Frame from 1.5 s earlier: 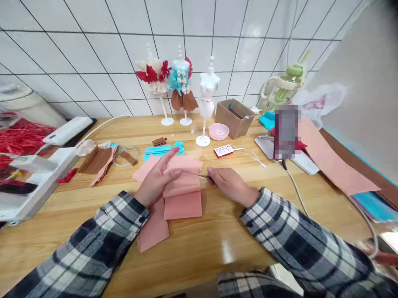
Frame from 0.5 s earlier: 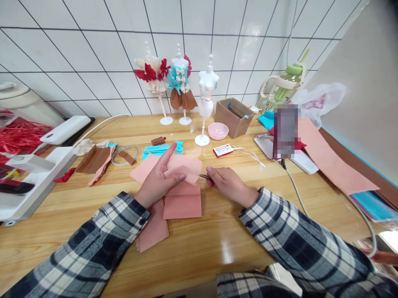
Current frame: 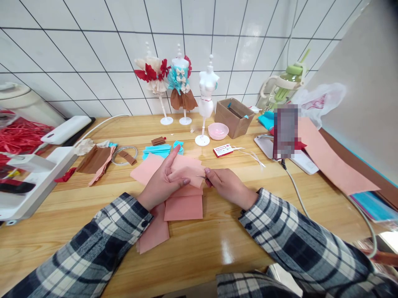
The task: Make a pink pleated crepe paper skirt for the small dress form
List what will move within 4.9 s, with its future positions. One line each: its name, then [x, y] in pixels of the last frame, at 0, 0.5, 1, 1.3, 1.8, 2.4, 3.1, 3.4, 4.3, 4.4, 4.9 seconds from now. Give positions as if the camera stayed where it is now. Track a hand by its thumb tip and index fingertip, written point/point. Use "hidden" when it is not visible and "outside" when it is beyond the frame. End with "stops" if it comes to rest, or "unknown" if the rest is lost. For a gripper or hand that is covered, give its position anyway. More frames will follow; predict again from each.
small metal thread snips: [206, 177] [205, 177] [205, 177] [205, 179] [205, 178] [217, 164] [208, 176] [207, 177] [204, 179] stops
left hand: [193, 178]/[179, 145] [193, 178]/[180, 146] [191, 176]/[182, 148] [191, 176]/[182, 148] [191, 175]/[182, 148] [182, 166]/[170, 143] [191, 174]/[178, 144] [193, 176]/[179, 146] [195, 179]/[184, 150] stops
right hand: [205, 169]/[211, 187] [203, 170]/[209, 186] [203, 171]/[209, 186] [201, 172]/[208, 186] [201, 172]/[210, 186] [218, 156]/[217, 172] [208, 166]/[211, 180] [206, 168]/[210, 181] [202, 170]/[205, 179] [202, 170]/[204, 179] [201, 171]/[202, 177]

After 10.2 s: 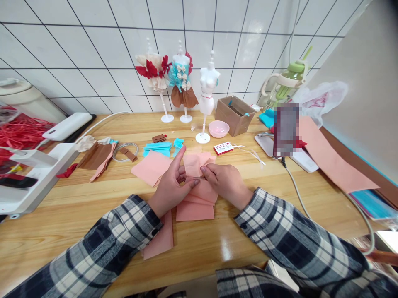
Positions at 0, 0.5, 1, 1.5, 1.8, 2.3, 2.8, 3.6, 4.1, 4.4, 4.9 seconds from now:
small metal thread snips: [200, 177] [198, 179] [197, 179] [196, 180] [196, 180] [197, 181] [196, 181] [197, 181] [209, 171] [217, 170] [208, 147]
small cut pink crepe paper piece: [193, 164] [193, 165] [192, 165] [192, 166] [192, 166] [192, 166] [192, 166] [192, 166] [195, 167] [198, 161] [196, 154]
left hand: [199, 180]/[183, 148] [200, 181]/[185, 148] [200, 181]/[184, 148] [202, 183]/[190, 151] stops
right hand: [201, 168]/[205, 175] [200, 170]/[203, 176] [199, 171]/[203, 177] [198, 171]/[204, 178] [199, 172]/[202, 177] [198, 172]/[205, 178] [198, 173]/[205, 178] [199, 173]/[206, 178] [196, 178]/[199, 178] [202, 172]/[205, 168] [202, 149]/[205, 145]

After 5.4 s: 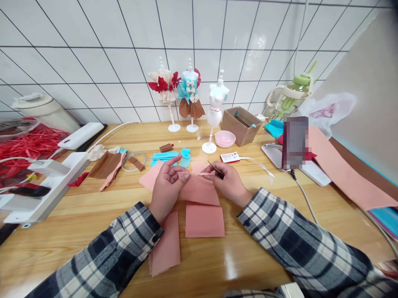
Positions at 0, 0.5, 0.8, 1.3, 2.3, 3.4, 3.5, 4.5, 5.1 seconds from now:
small metal thread snips: [217, 170] [216, 175] [226, 175] [218, 170] [222, 168] [228, 168] [228, 168] [248, 149] [222, 180]
long folded pink crepe paper strip: [201, 192] [201, 196] [201, 195] [201, 195] [202, 195] [202, 195] [202, 195] [219, 196] [207, 205]
left hand: [190, 175]/[181, 158] [195, 180]/[193, 175] [193, 177]/[190, 177] [192, 174]/[189, 175] [196, 178]/[192, 179] [200, 182]/[197, 180] [200, 181]/[199, 179] [213, 204]/[202, 214] [188, 186]/[201, 184]
right hand: [206, 175]/[206, 175] [206, 181]/[208, 182] [211, 178]/[212, 170] [208, 177]/[210, 176] [209, 175]/[210, 167] [212, 173]/[215, 174] [211, 173]/[215, 174] [235, 154]/[236, 153] [214, 167]/[217, 183]

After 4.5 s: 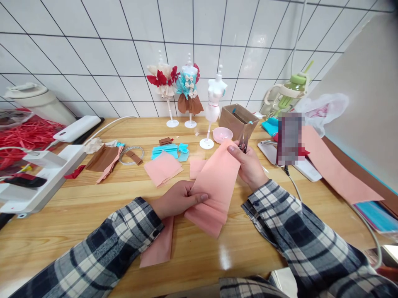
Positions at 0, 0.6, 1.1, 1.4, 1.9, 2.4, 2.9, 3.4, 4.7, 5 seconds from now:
small metal thread snips: [243, 143] [218, 174] [227, 157] [226, 158] [223, 160] [220, 164] [211, 167] [214, 173] stops
long folded pink crepe paper strip: [215, 189] [203, 197] [206, 187] [206, 183] [203, 179] [199, 183] [192, 180] stops
left hand: [209, 196]/[198, 205] [185, 179]/[198, 177] [186, 173]/[190, 164] [194, 177]/[194, 174] [194, 174]/[199, 175] [199, 182]/[199, 181] [188, 169]/[189, 162] [192, 173]/[188, 164] [194, 177]/[189, 161] [195, 177]/[190, 161]
right hand: [231, 148]/[232, 148] [211, 161]/[213, 177] [212, 161]/[218, 164] [211, 161]/[214, 164] [208, 164]/[209, 165] [206, 169]/[214, 173] [210, 162]/[206, 173] [213, 162]/[219, 183] [210, 165]/[213, 182] [210, 165]/[214, 182]

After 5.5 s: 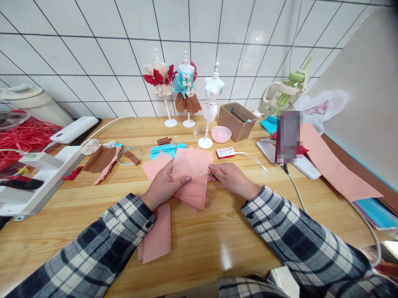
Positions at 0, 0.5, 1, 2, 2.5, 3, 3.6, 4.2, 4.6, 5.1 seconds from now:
left hand: [193, 177]/[189, 160] [192, 176]/[187, 158] [192, 176]/[187, 157] [191, 175]/[184, 151] [192, 176]/[184, 150] [195, 179]/[186, 152] [195, 178]/[183, 149] [194, 176]/[181, 148] [194, 176]/[179, 147] [196, 179]/[182, 149]

